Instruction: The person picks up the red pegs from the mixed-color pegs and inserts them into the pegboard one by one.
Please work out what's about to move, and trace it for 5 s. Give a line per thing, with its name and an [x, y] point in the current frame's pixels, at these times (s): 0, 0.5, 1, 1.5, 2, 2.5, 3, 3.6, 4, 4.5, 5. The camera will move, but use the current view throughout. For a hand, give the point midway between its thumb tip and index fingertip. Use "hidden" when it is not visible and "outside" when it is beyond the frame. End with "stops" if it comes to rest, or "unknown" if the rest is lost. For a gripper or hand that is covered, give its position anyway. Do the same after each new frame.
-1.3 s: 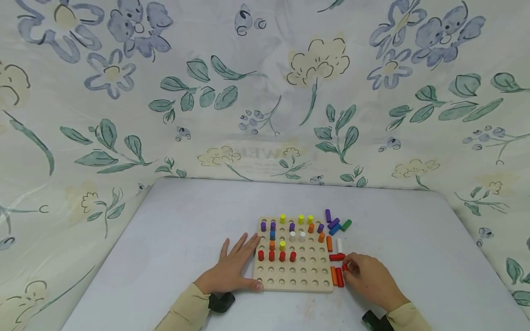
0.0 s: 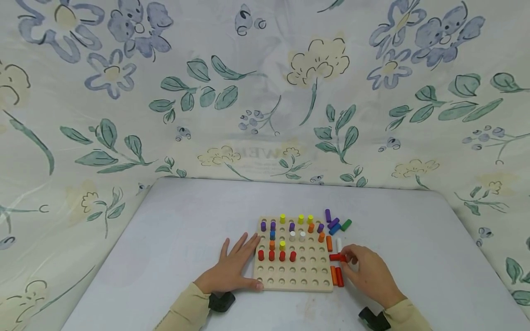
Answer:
red wooden peg: [346, 257] [341, 255] [335, 253] [329, 253] [320, 253] [314, 253] [308, 255] [305, 257] stops
right hand: [326, 258] [321, 255] [317, 253] [310, 252] [303, 252] [298, 253] [294, 255] [291, 256] stops

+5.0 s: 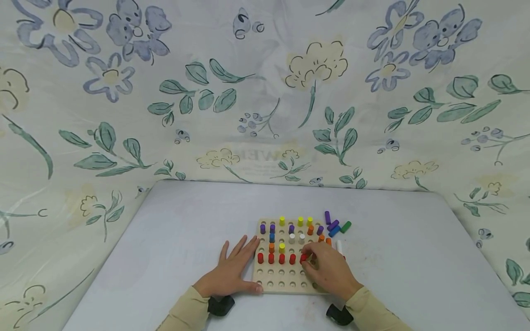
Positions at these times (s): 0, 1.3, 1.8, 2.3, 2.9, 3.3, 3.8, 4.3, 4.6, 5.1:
right hand: [288, 258] [310, 250] [318, 248] [320, 252] [320, 257] [320, 259] [321, 262] [323, 264] [324, 264] [322, 257]

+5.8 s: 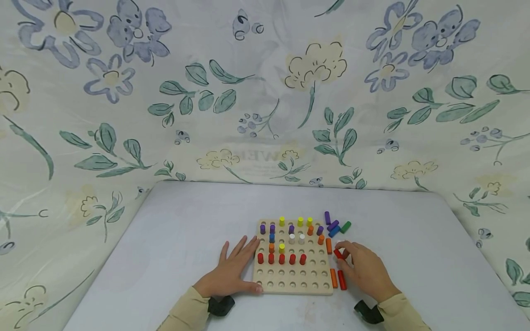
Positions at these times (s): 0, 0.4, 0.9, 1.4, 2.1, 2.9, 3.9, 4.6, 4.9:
red wooden peg: [340, 255] [339, 254] [336, 253] [332, 252] [327, 252] [322, 253] [316, 259] stops
right hand: [321, 255] [321, 253] [319, 253] [314, 252] [309, 251] [305, 253] [301, 258] stops

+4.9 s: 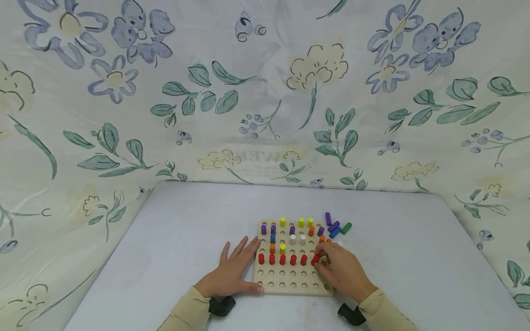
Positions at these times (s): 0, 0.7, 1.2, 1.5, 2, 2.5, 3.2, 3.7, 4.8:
right hand: [300, 259] [298, 260] [298, 260] [298, 260] [298, 261] [304, 258] [315, 253] [320, 257] [323, 268]

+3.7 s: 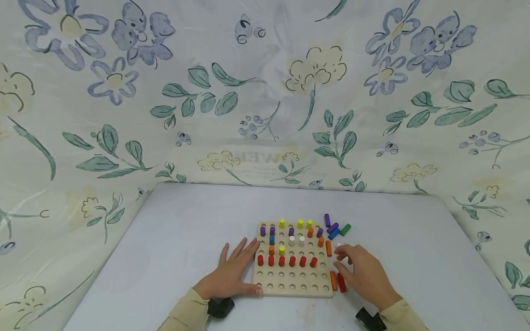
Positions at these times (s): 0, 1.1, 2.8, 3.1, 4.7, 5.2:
red wooden peg: [342, 282] [342, 284] [344, 272] [343, 270] [339, 260] [338, 257]
right hand: [320, 258] [322, 269] [326, 272] [325, 269] [322, 260] [320, 257]

